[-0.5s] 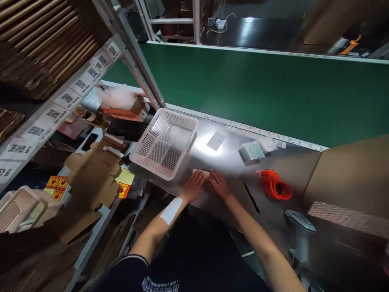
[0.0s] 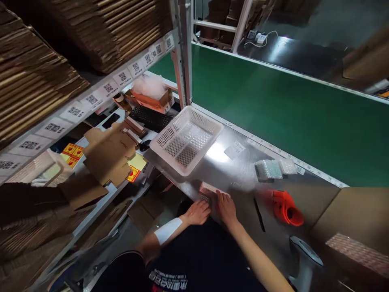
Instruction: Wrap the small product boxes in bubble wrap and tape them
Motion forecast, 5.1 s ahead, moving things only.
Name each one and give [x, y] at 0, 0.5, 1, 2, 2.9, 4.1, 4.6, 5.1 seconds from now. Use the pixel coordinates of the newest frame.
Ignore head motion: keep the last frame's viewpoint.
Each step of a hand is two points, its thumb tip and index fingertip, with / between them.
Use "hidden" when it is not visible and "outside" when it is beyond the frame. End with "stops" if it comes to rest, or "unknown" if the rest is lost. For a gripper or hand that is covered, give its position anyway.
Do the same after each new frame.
small product box in bubble wrap: [210, 190] [216, 182] [222, 173] [207, 191] [217, 182] [211, 192] [237, 201] [230, 191]
left hand: [207, 216]/[211, 210] [211, 211]/[215, 205] [214, 200]/[219, 194] [200, 214]/[203, 207] [194, 214]/[201, 203] [207, 189]/[204, 192] unknown

